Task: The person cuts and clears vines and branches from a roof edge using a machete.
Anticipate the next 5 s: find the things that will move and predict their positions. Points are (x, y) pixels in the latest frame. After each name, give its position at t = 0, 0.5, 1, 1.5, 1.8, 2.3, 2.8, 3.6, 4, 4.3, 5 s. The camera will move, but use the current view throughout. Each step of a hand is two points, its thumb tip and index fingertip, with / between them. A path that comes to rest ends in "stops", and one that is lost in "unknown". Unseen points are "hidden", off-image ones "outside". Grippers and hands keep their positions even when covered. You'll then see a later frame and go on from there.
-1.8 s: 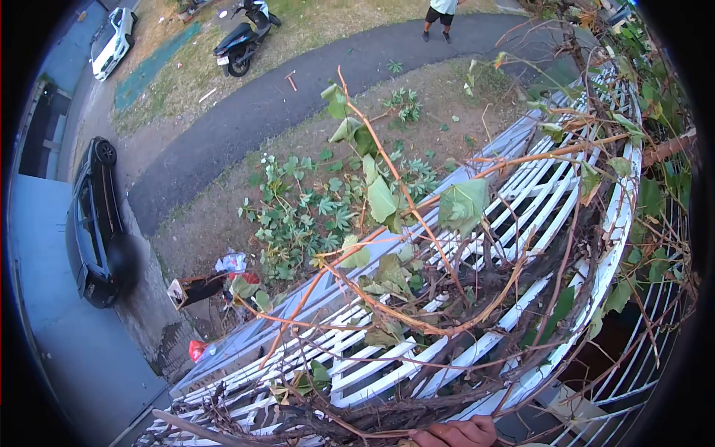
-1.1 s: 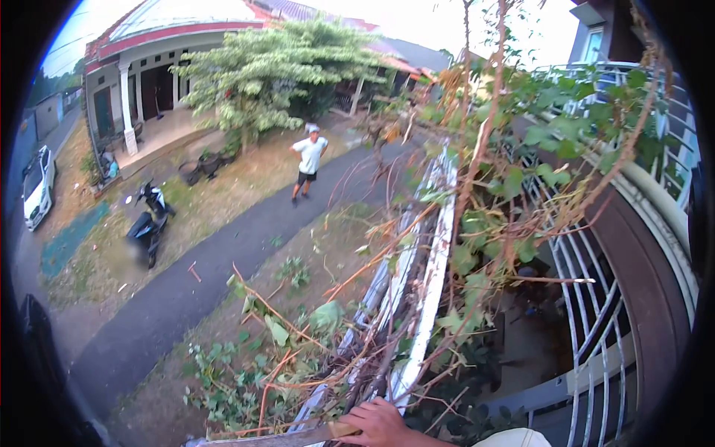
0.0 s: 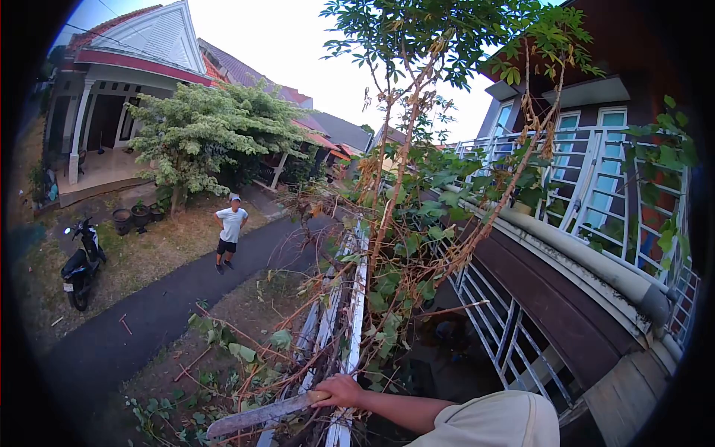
left hand: (325, 444)/(323, 431) outside/(322, 446) outside outside outside outside outside outside outside outside outside

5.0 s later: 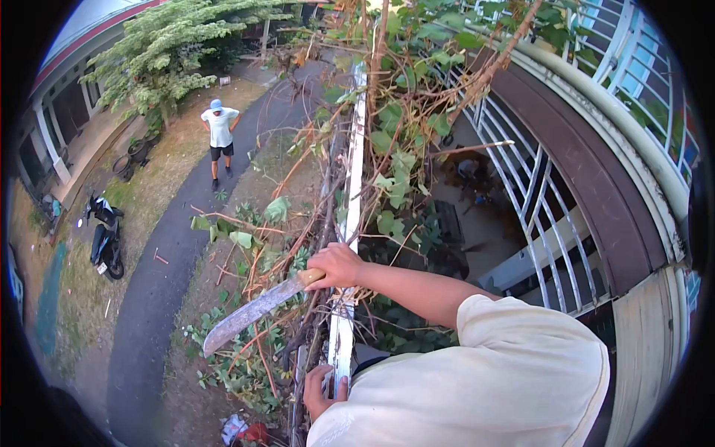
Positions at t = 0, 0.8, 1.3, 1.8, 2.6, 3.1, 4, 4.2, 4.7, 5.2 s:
machete with wooden handle: (261, 305) (275, 302) (288, 298) (299, 171) (455, 255) (416, 278) (330, 222) (328, 226) (358, 244) (378, 244)
left hand: (345, 380)/(331, 370) (360, 376)/(334, 353) (347, 375)/(324, 357) (345, 379)/(325, 361) (355, 373)/(325, 353) (358, 374)/(325, 353) (344, 379)/(322, 351) (338, 374)/(315, 352) (338, 371)/(326, 353) (286, 361)/(284, 352)
right hand: (310, 291)/(317, 270) (316, 288)/(321, 269) (320, 295)/(326, 278) (346, 182)/(361, 177) (478, 290)/(473, 313) (469, 293)/(479, 324) (374, 251)/(389, 267) (368, 242)/(384, 255) (396, 275)/(409, 290) (414, 281)/(424, 296)

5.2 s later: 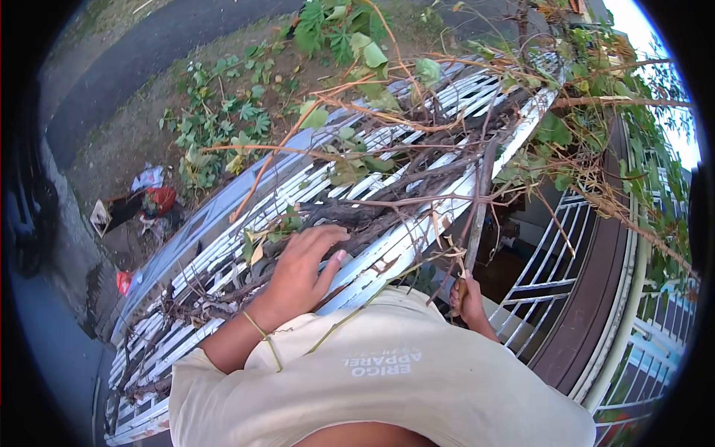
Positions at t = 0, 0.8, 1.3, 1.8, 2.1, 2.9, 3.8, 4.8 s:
machete with wooden handle: (479, 212) (480, 229) (487, 230) (585, 250) (549, 132) (454, 107) (447, 170) (495, 95)
thin brown vine branch: (385, 203) (391, 198) (384, 172) (393, 173) (390, 175) (387, 174) (392, 174) (408, 177)
left hand: (340, 258)/(344, 241) (355, 200)/(357, 195) (350, 176)/(350, 169) (349, 175)/(350, 168) (350, 177)/(352, 171) (350, 181)/(351, 174) (354, 178)/(354, 174) (380, 188)/(378, 181)
right hand: (468, 272)/(458, 287) (467, 285)/(458, 306) (485, 291)/(479, 311) (547, 318)/(546, 325) (512, 239)/(521, 237) (483, 221)/(493, 215) (485, 254)/(494, 244) (497, 210)/(510, 200)

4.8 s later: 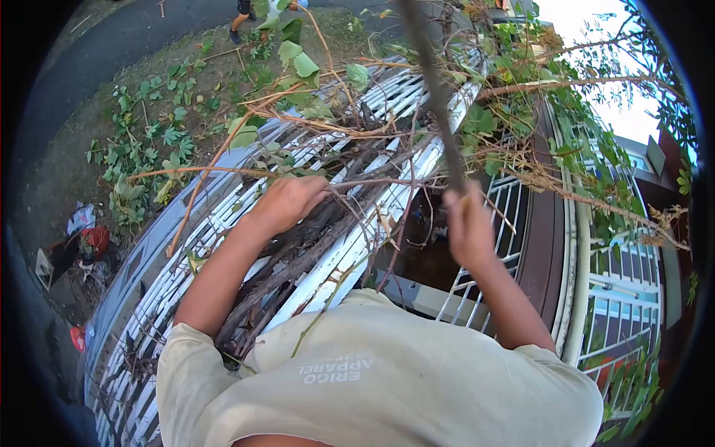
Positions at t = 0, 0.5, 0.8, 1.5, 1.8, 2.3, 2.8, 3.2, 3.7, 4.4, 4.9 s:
machete with wooden handle: (436, 95) (382, 175) (369, 114) (381, 177) (388, 204) (384, 195) (345, 93) (335, 128) (352, 119) (395, 200) (326, 206)
thin brown vine branch: (352, 183) (359, 188) (356, 195) (354, 200) (353, 207) (301, 153) (235, 112) (277, 138) (277, 129) (244, 144) (243, 142)
left hand: (324, 198)/(321, 191) (323, 202)/(324, 193) (337, 219)/(325, 211) (329, 199)/(320, 212) (331, 197)/(324, 211) (285, 164)/(293, 182) (224, 119)/(236, 154) (273, 137)/(277, 160) (289, 146)/(272, 163) (251, 166)/(244, 160) (249, 160)/(242, 157)
right hand: (447, 202)/(457, 190) (426, 253)/(435, 243) (436, 219)/(448, 196) (422, 232)/(432, 219) (427, 241)/(436, 229) (425, 238)/(433, 229) (373, 172)/(380, 178) (364, 184)/(363, 190) (373, 180)/(368, 186) (442, 208)/(445, 194) (434, 218)/(434, 188)

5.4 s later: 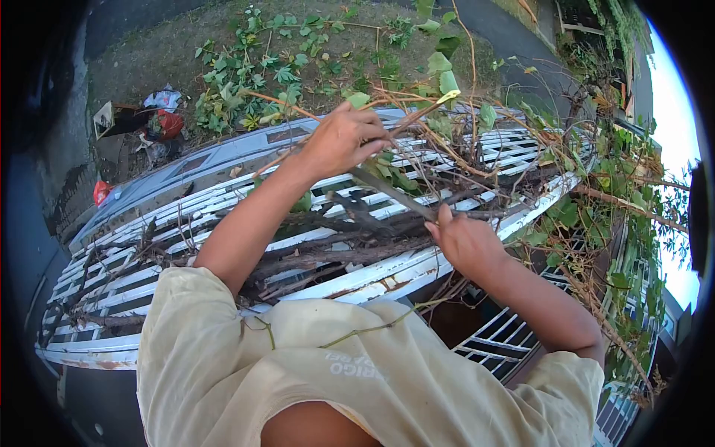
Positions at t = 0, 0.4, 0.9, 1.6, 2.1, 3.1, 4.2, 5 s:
machete with wooden handle: (393, 193) (338, 136) (374, 169) (431, 176) (498, 174) (547, 161) (544, 160) (557, 170)
thin brown vine branch: (397, 130) (241, 64) (152, 123) hidden hidden hidden hidden hidden
left hand: (382, 146)/(383, 140) (246, 28)/(239, 26) (119, 102)/(107, 115) (352, 312)/(350, 284) (354, 311)/(348, 278) (346, 300)/(343, 295) (337, 315)/(339, 301) (346, 341)/(362, 302)
right hand: (431, 227)/(450, 220) (414, 180)/(429, 156) (430, 211)/(442, 205) (447, 218)/(452, 214) (509, 239)/(519, 230) (523, 217)/(524, 225) (522, 215)/(523, 223) (531, 223)/(533, 232)

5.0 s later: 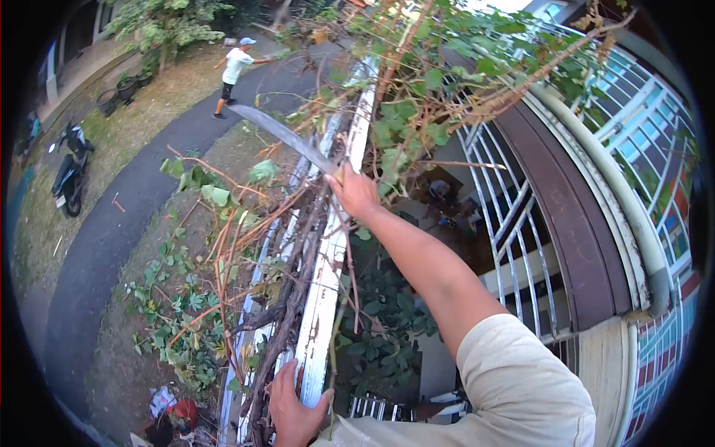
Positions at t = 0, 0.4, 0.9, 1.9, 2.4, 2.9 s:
machete with wooden handle: (288, 137) (520, 154) hidden hidden hidden hidden
left hand: (326, 393)/(293, 364) (328, 393)/(301, 365) (331, 393)/(308, 365) (329, 391)/(306, 363) stops
right hand: (328, 177)/(346, 173) (512, 205)/(509, 204) (627, 335)/(626, 341) (640, 329)/(644, 328) (635, 330)/(640, 330) (630, 326)/(634, 329)

